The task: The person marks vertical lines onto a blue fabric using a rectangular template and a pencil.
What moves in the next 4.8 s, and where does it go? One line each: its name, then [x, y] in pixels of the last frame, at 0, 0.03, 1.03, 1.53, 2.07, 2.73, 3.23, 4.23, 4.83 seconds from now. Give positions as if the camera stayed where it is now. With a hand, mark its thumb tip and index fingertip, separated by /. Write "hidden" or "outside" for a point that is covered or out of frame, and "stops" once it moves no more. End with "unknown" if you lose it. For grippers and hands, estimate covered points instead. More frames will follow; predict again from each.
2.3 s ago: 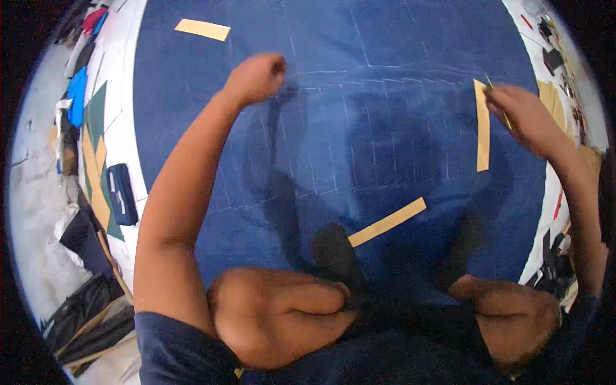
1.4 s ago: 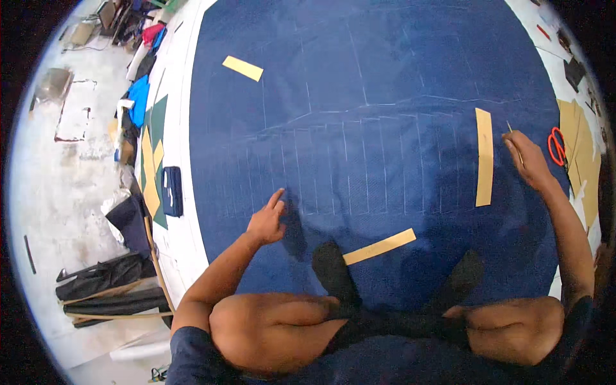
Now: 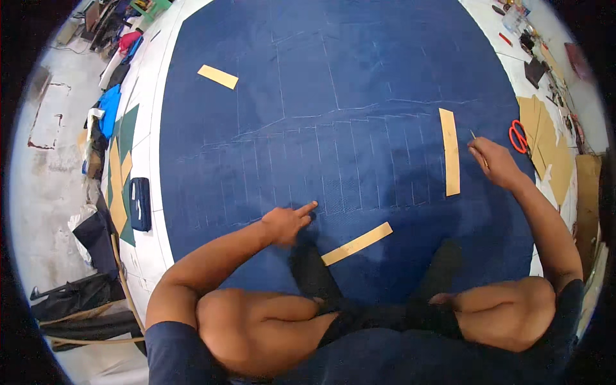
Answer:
wide rectangular cardboard template: [451, 151] [451, 151] [451, 151] [451, 151] [451, 151] [451, 151] [451, 151] [440, 154] [440, 157]
thin yellow pencil: [479, 151] [481, 152] [485, 161] [489, 166] [494, 168] [502, 123] [471, 154] [445, 174] [447, 177]
narrow cardboard strip: [357, 244] [357, 244] [357, 244] [357, 244] [357, 244] [357, 244] [357, 244] [357, 244] [388, 252]
left hand: [291, 234]/[304, 216] [291, 233]/[304, 216] [318, 230]/[338, 211] [335, 223]/[356, 207] [359, 218]/[381, 205] [385, 208]/[405, 196] [419, 187]/[421, 171] [425, 165]/[427, 139] [394, 281]/[393, 251]
right hand: [473, 148]/[473, 144] [473, 150]/[473, 146] [480, 161]/[481, 157] [482, 164]/[484, 162] [488, 166]/[490, 164] [497, 119]/[497, 117] [466, 148]/[465, 144] [439, 179]/[438, 169] [440, 181]/[439, 171]

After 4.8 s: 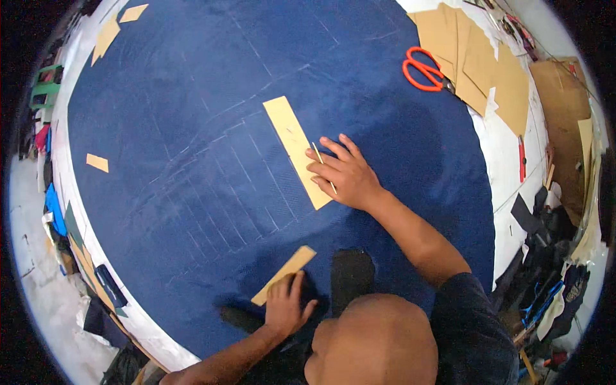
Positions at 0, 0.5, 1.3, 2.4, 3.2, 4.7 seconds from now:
thin yellow pencil: [324, 167] [321, 167] [326, 167] [327, 167] [328, 167] [276, 97]
left hand: [308, 296]/[293, 268] [297, 165]/[283, 125] [297, 171]/[282, 125] [298, 172]/[282, 125] [300, 171]/[282, 123] [309, 172]/[284, 112]
right hand: [315, 177]/[310, 165] [314, 177]/[308, 163] [316, 176]/[311, 164] [315, 186]/[311, 165] [317, 186]/[314, 165] [270, 96]/[272, 94]

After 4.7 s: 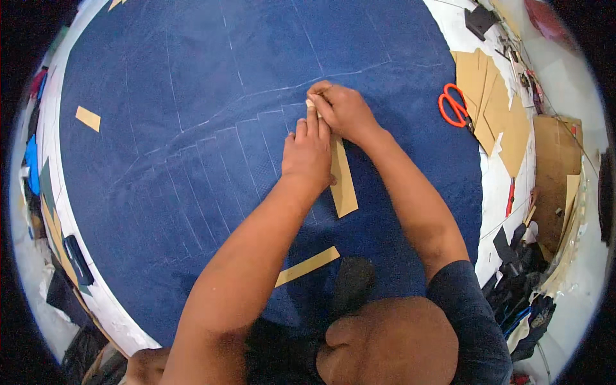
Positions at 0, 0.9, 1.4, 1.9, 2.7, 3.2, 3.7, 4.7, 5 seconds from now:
thin yellow pencil: [319, 95] [339, 99] [333, 104] [329, 115] [357, 200] [340, 188] [343, 185] [354, 177] [360, 198]
left hand: [330, 177]/[320, 112] [327, 177]/[323, 110] [324, 179]/[321, 110] [319, 177]/[318, 108] [317, 176]/[318, 106] [315, 174]/[316, 107] [337, 199]/[330, 155] [337, 198]/[336, 146] [337, 196]/[336, 143]
right hand: [314, 93]/[313, 91] [333, 95]/[332, 93] [334, 104]/[332, 98] [332, 120]/[330, 113] [355, 208]/[351, 197] [342, 191]/[337, 178] [346, 190]/[339, 175] [353, 177]/[350, 168] [360, 199]/[359, 193]

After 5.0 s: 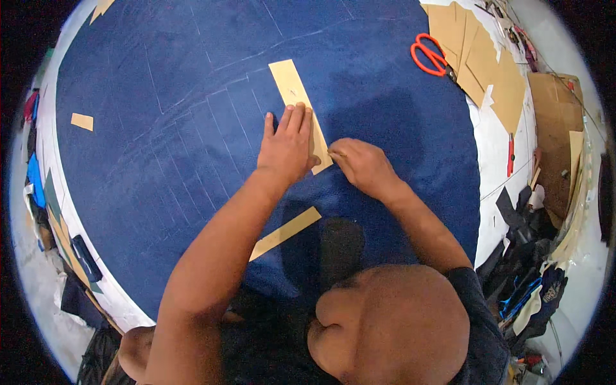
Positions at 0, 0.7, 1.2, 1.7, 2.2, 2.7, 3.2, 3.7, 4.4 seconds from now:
wide rectangular cardboard template: [301, 115] [301, 115] [301, 115] [301, 115] [301, 115] [303, 116] [321, 103] stops
thin yellow pencil: [337, 156] [328, 175] [326, 174] [333, 176] [344, 167] [359, 156] [349, 152] stops
left hand: [316, 157]/[308, 104] [316, 156]/[308, 104] [316, 155]/[310, 103] [316, 156]/[309, 104] [316, 157]/[308, 105] [311, 159]/[305, 104] [327, 149]/[311, 95] [313, 114]/[297, 77] [312, 114]/[296, 72]
right hand: [336, 156]/[334, 151] [328, 171]/[327, 163] [321, 174]/[321, 167] [328, 176]/[328, 170] [336, 167]/[337, 162] [353, 152]/[352, 149] [339, 156]/[341, 141] stops

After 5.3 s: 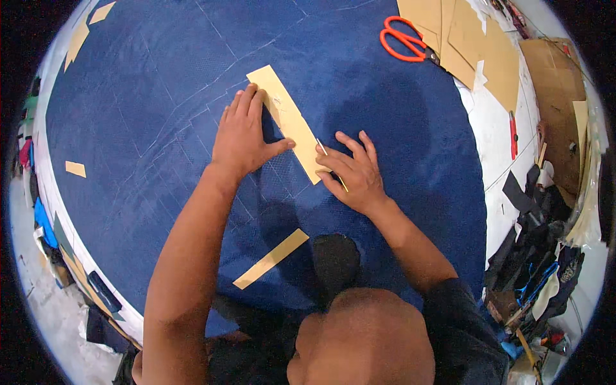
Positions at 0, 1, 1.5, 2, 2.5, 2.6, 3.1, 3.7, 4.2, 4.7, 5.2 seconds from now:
thin yellow pencil: [332, 165] [342, 147] [253, 58] [251, 62] [252, 59] [252, 59] [275, 52] [278, 75] [297, 105] [316, 137] [325, 166]
left hand: [288, 138]/[258, 86] [288, 140]/[264, 86] [289, 141]/[267, 86] [288, 141]/[267, 84] [288, 142]/[264, 79] [286, 143]/[264, 80] [287, 140]/[270, 78] stops
right hand: [321, 171]/[319, 157] [327, 153]/[326, 134] [242, 64]/[246, 60] [242, 68]/[246, 63] [245, 63]/[248, 59] [246, 64]/[250, 59] [264, 56]/[267, 51] [276, 78]/[278, 71] [286, 90]/[285, 84] [313, 135]/[310, 127] [320, 167]/[312, 154]

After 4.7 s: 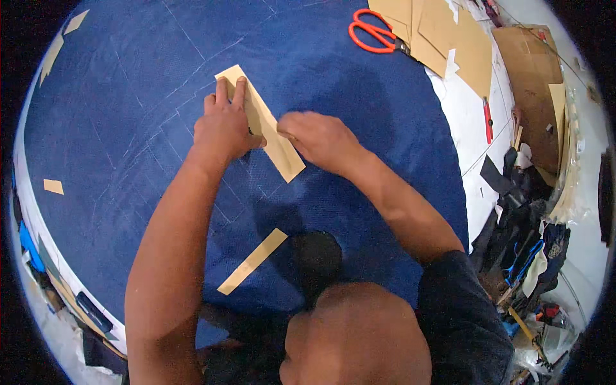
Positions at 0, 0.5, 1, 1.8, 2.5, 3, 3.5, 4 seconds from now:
thin yellow pencil: [287, 134] [299, 163] [297, 159] [298, 118] [299, 147] [318, 163] [301, 181] [301, 184]
left hand: [257, 141]/[240, 75] [256, 139]/[238, 76] [266, 147]/[255, 109] [285, 161]/[271, 122] [284, 162]/[271, 122] [285, 159]/[274, 119] [284, 163]/[276, 122] [284, 164]/[275, 121]
right hand: [285, 133]/[280, 125] [294, 164]/[285, 152] [292, 164]/[284, 150] [291, 118]/[286, 111] [298, 150]/[290, 139] [313, 166]/[309, 160] [298, 182]/[295, 175] [297, 186]/[293, 176]

